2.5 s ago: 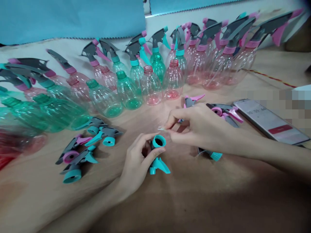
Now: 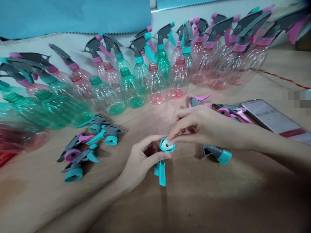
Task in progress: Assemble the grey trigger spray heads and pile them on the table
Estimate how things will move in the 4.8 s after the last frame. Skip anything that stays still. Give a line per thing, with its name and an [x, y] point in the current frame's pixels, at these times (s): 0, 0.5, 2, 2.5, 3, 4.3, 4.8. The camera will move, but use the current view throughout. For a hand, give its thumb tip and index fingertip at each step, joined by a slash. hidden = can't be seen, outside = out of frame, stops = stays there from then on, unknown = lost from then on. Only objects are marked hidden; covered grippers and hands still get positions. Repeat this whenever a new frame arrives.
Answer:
grey spray head with teal trigger: [162, 156] [162, 157] [163, 164] [161, 163] [161, 159] hidden [230, 132]
small white gasket ring: [167, 144] [166, 147] [170, 152] hidden hidden hidden hidden
left hand: [170, 155]/[170, 142] [172, 157]/[169, 142] [175, 162]/[173, 145] [173, 163]/[171, 148] [174, 158]/[171, 143] unknown
right hand: [171, 143]/[169, 143] [175, 145]/[172, 150] unknown

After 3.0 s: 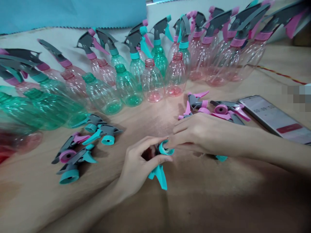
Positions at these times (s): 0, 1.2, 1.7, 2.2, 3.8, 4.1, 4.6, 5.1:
grey spray head with teal trigger: [159, 158] hidden [227, 130] stops
grey spray head with teal trigger: [107, 132] [107, 132] [107, 132] [110, 136] [158, 160] [156, 161] [154, 156] [157, 155]
small white gasket ring: hidden hidden hidden [108, 146] [160, 163] hidden hidden hidden
right hand: [178, 141]/[178, 154] [184, 138]/[173, 137] [150, 156]/[145, 153] [116, 141]/[101, 146] [169, 162]/[170, 174] [167, 162]/[168, 164] [168, 162]/[170, 161] [167, 160]/[164, 161]

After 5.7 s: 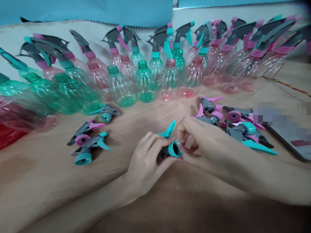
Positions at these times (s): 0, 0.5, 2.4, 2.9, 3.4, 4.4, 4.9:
grey spray head with teal trigger: [169, 148] [170, 146] [167, 145] [167, 144] [160, 144] [167, 145] [191, 126]
left hand: [179, 156]/[174, 147] [181, 160]/[176, 144] [176, 155]/[173, 146] [175, 155]/[173, 144] [165, 148]/[167, 143] [177, 158]/[177, 139] [205, 138]/[204, 123]
right hand: [186, 147]/[182, 145] [175, 146]/[184, 138] unknown

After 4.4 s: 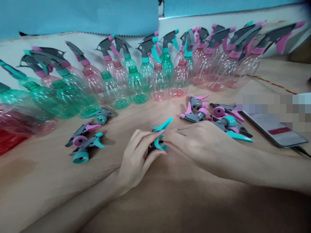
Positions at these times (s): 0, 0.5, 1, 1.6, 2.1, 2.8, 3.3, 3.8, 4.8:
grey spray head with teal trigger: [157, 140] [177, 122] [205, 117] [191, 127] [179, 134] stops
grey spray head with teal trigger: [86, 148] [86, 148] [86, 148] [86, 148] [116, 144] [157, 138] [155, 134] [154, 134] [146, 129]
left hand: [165, 151]/[164, 134] [188, 131]/[186, 118] [195, 122]/[200, 119] [83, 142]/[96, 138] unknown
right hand: [175, 139]/[172, 144] [204, 118]/[196, 116] [221, 88]/[216, 88] [155, 146]/[155, 141] [115, 156]/[114, 152] [166, 135]/[167, 137] [161, 137]/[161, 123] [162, 139]/[161, 129] [157, 129]/[154, 136]

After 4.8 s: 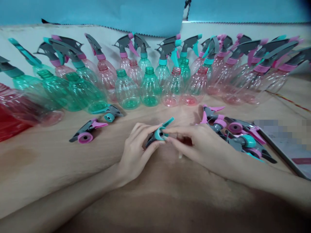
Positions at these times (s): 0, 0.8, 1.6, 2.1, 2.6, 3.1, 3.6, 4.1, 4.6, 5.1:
grey spray head with teal trigger: [156, 136] [158, 136] [159, 139] [160, 139] [162, 138] [161, 140] [162, 142] [162, 145] [162, 144] [163, 146]
small white gasket ring: [160, 133] [162, 135] [165, 139] [168, 140] [169, 138] [170, 136] [167, 141] [166, 143] [166, 143] [168, 146]
left hand: [163, 141]/[164, 128] [163, 141]/[164, 131] [164, 144]/[166, 135] [165, 145]/[168, 135] [166, 147]/[170, 134] [167, 148]/[168, 135] [167, 150]/[165, 136] [168, 153]/[165, 138] [167, 152]/[166, 139] [170, 156]/[169, 142]
right hand: [171, 139]/[165, 145] [167, 140]/[164, 134] [172, 143]/[165, 138] [178, 146]/[175, 145] unknown

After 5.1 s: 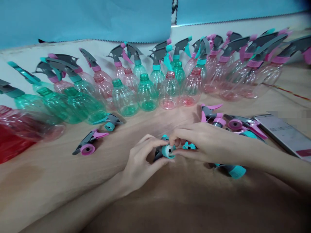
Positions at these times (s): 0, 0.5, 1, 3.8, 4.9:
grey spray head with teal trigger: [165, 151] [164, 149] [164, 150] [221, 158] hidden
grey spray head with pink trigger: [88, 142] [88, 142] [88, 142] [88, 142] [91, 168]
left hand: [173, 160]/[170, 147] [170, 158]/[169, 145] [170, 161]/[170, 149] [137, 128]/[135, 119] [107, 171]/[106, 151]
right hand: [175, 151]/[174, 151] [177, 150]/[173, 154] [174, 153]/[169, 153] [200, 148]/[193, 135] [117, 133]/[108, 134]

